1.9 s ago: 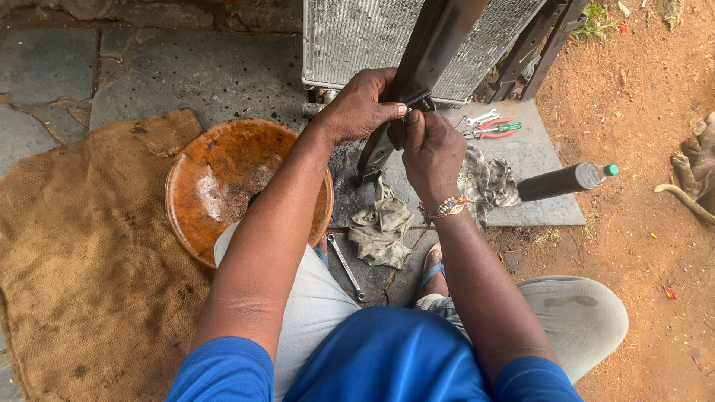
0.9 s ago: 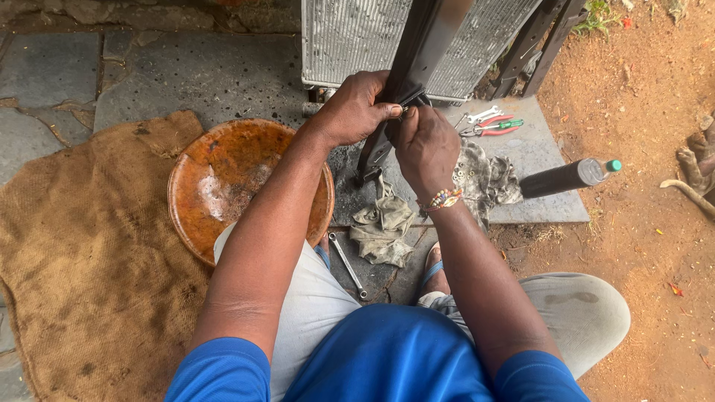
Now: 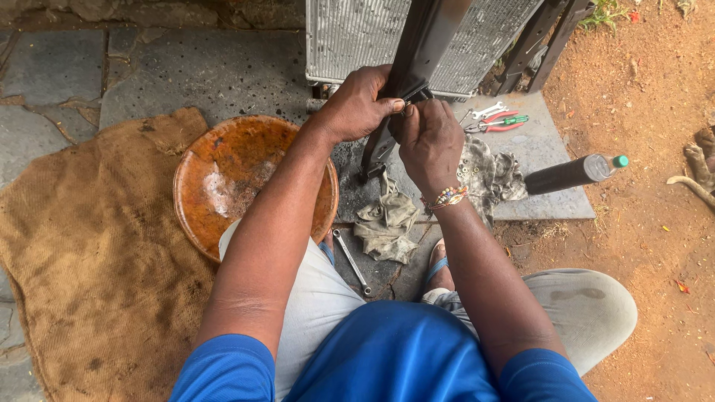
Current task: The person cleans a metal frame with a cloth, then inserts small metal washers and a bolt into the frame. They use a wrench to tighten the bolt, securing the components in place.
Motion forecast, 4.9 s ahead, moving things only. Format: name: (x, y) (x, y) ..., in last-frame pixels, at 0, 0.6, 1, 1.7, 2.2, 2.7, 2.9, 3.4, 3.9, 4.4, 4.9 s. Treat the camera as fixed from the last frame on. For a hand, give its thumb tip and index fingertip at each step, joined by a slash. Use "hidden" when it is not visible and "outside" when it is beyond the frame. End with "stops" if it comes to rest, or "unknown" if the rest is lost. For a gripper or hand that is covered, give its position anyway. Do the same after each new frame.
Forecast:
black metal frame with ring bracket: (409, 78) (405, 80) (407, 80) (410, 81) (407, 78) (407, 84) (405, 85) (409, 84) (413, 67) (364, 135) (385, 128)
left hand: (404, 104)/(410, 89) (400, 106)/(409, 88) (401, 104)/(409, 90) (399, 103)/(412, 76) (406, 98)/(409, 67) (402, 102)/(411, 79) (395, 105)/(409, 82) (398, 105)/(407, 80) (403, 102)/(404, 90) (363, 144)/(348, 124) (389, 134)/(371, 119)
right hand: (409, 106)/(416, 113) (407, 109)/(416, 112) (408, 110)/(417, 110) (463, 134)/(464, 135) (443, 137)/(422, 140) (426, 134)/(414, 136) (425, 134)/(413, 135) (439, 132)/(421, 133) (440, 169)/(441, 171) (474, 137)/(470, 133) unknown

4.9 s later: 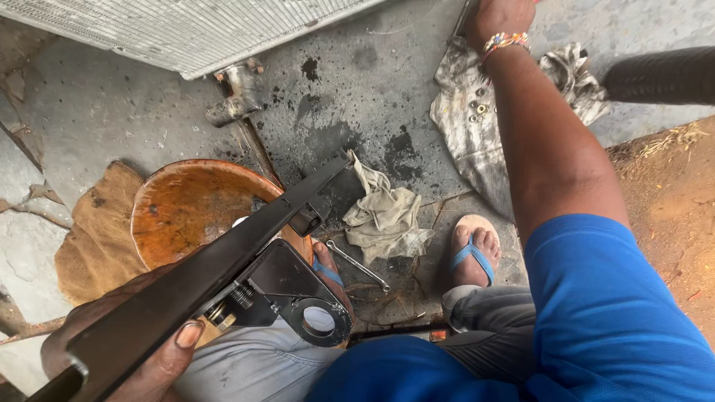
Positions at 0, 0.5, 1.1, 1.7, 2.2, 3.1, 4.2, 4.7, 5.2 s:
black metal frame with ring bracket: (207, 274) (193, 276) (180, 234) (216, 217) (232, 209) (203, 213) (201, 202) (211, 185) (212, 189)
long silver ring wrench: (357, 266) (357, 266) (357, 266) (347, 259) (338, 254) hidden (452, 160) (446, 167) (446, 167)
left hand: (191, 324)/(176, 272) (174, 317)/(149, 285) (192, 268)/(166, 252) (220, 261)/(191, 235) (243, 259)/(219, 240) (219, 262)/(202, 243) (208, 249)/(190, 229) (210, 242)/(167, 199) (210, 245)/(181, 215)

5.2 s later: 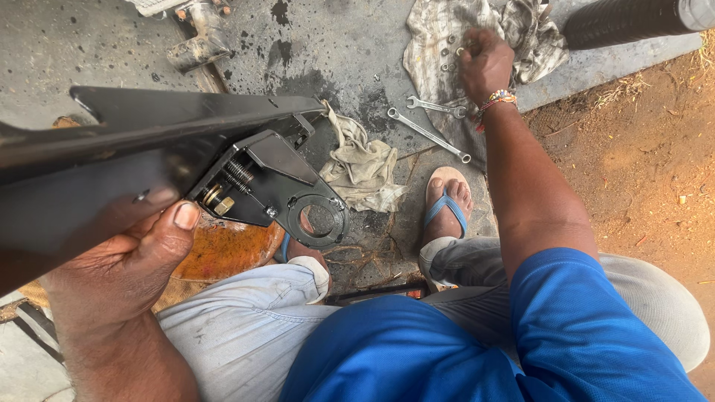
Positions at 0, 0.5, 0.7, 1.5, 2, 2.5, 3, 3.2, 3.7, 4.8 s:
black metal frame with ring bracket: (179, 145) (175, 146) (175, 145) (174, 150) (177, 152) (185, 156) (203, 178) (185, 159) (183, 153) (181, 152)
grease-stained grey-white cloth: (456, 61) (456, 61) (456, 61) (456, 61) (456, 61) (462, 56) (467, 57) (473, 56) stops
left hand: (182, 209)/(145, 175) (178, 204)/(129, 165) (175, 209)/(121, 167) (178, 205)/(134, 171) (178, 211)/(144, 184) (180, 218)/(153, 191) (198, 228)/(178, 214) (191, 218)/(165, 200) (184, 207)/(149, 177) (180, 209)/(143, 185)
right hand: (471, 54)/(464, 49) (472, 43)/(468, 44) (479, 44)/(475, 45) (470, 63)/(468, 62) (470, 69)/(465, 69) (477, 48)/(474, 47) (471, 41)/(466, 48) (461, 61)/(460, 73) (517, 8)/(517, 6) (477, 46)/(473, 50)

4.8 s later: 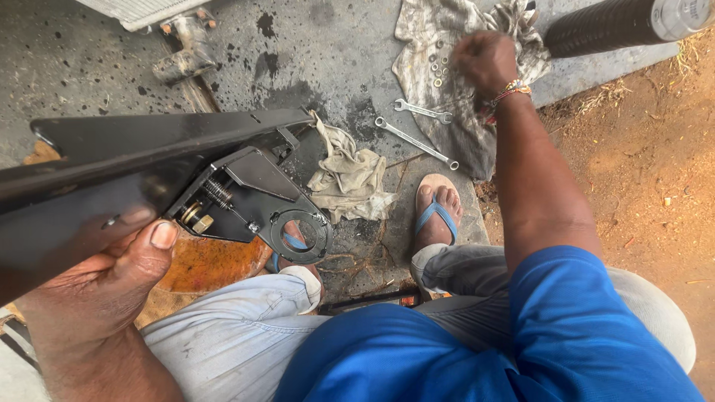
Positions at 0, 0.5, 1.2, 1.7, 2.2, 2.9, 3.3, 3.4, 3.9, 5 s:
black metal frame with ring bracket: (162, 170) (165, 176) (155, 167) (63, 150) (75, 200) (68, 218) (72, 219) (80, 211) (76, 220) (88, 226)
grease-stained grey-white cloth: (456, 73) (382, 400) stops
small metal washer: hidden hidden hidden hidden hidden (162, 252) (186, 271) (194, 247) (175, 244) hidden
left hand: (162, 227)/(122, 204) (165, 227)/(131, 201) (166, 235)/(143, 216) (161, 246)/(154, 232) (112, 253)/(76, 199) (112, 245)/(77, 214) (112, 243)/(58, 206) (121, 237)/(78, 205) (118, 246)/(85, 215) (127, 252)/(107, 228)
right hand: (460, 55)/(456, 60) (459, 71)/(456, 84) (435, 53)/(436, 55) (400, 73)/(405, 69) (352, 159)/(352, 164) (174, 261)/(164, 243) (200, 272)/(212, 276) (200, 248)/(213, 251) (179, 245)/(198, 246) (176, 258)/(185, 261)

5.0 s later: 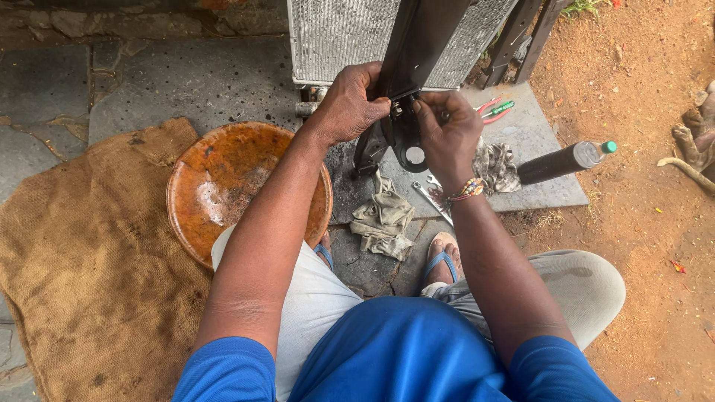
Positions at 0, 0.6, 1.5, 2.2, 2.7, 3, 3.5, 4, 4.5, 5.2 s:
small brass-coloured nut: hidden hidden hidden hidden hidden hidden (452, 132) (434, 131) (428, 141) (428, 140)
left hand: (388, 102)/(403, 83) (389, 103)/(401, 88) (390, 103)/(401, 86) (388, 103)/(401, 85) (388, 105)/(400, 89) (386, 101)/(399, 88) (382, 94)/(395, 74) (383, 93)/(393, 66) (387, 96)/(396, 66) (388, 107)/(397, 81)
right hand: (418, 102)/(425, 102) (413, 108)/(421, 108) (419, 103)/(420, 97) (418, 106)/(423, 103) (410, 107)/(420, 100) (476, 116)/(476, 118) (461, 142)/(467, 134) (436, 133)/(433, 127) (434, 143)/(430, 137) (434, 146)/(429, 137)

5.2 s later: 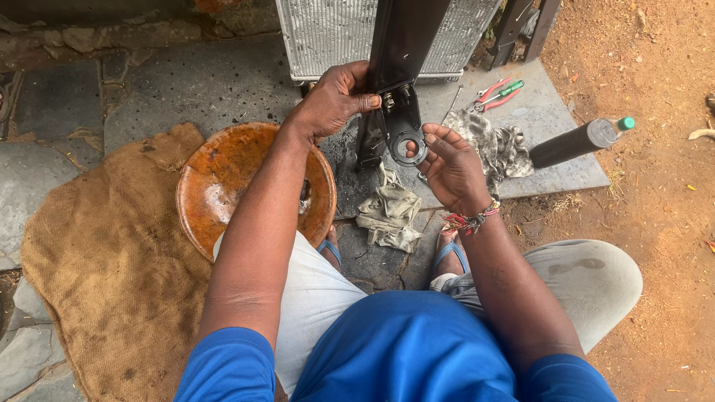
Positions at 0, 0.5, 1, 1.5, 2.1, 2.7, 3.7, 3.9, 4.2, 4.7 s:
small brass-coloured nut: (426, 133) (446, 120) (415, 106) (397, 101) stops
right hand: (431, 138)/(427, 130) (446, 127)/(451, 115) (416, 110)/(422, 103) (398, 109)/(400, 98) (394, 107)/(405, 102) (394, 104)/(403, 100) (393, 109)/(405, 102) (391, 106)/(405, 103) (390, 103)/(407, 103) (395, 108)/(399, 100)

